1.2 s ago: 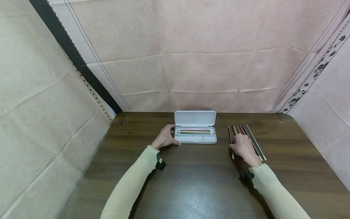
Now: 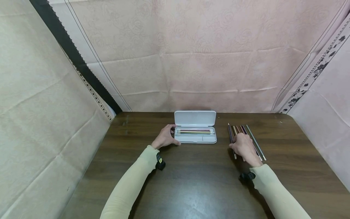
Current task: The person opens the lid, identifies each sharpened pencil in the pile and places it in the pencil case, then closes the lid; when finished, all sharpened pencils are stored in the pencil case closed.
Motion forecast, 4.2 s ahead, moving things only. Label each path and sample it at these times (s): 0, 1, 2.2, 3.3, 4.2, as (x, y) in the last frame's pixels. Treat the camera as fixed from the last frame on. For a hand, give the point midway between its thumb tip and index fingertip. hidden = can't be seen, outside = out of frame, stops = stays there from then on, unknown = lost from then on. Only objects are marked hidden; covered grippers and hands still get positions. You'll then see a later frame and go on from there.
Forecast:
dark blue pencil: (232, 141) (216, 131) (193, 133) stops
right hand: (231, 146) (219, 135) (199, 132) (201, 126) unknown

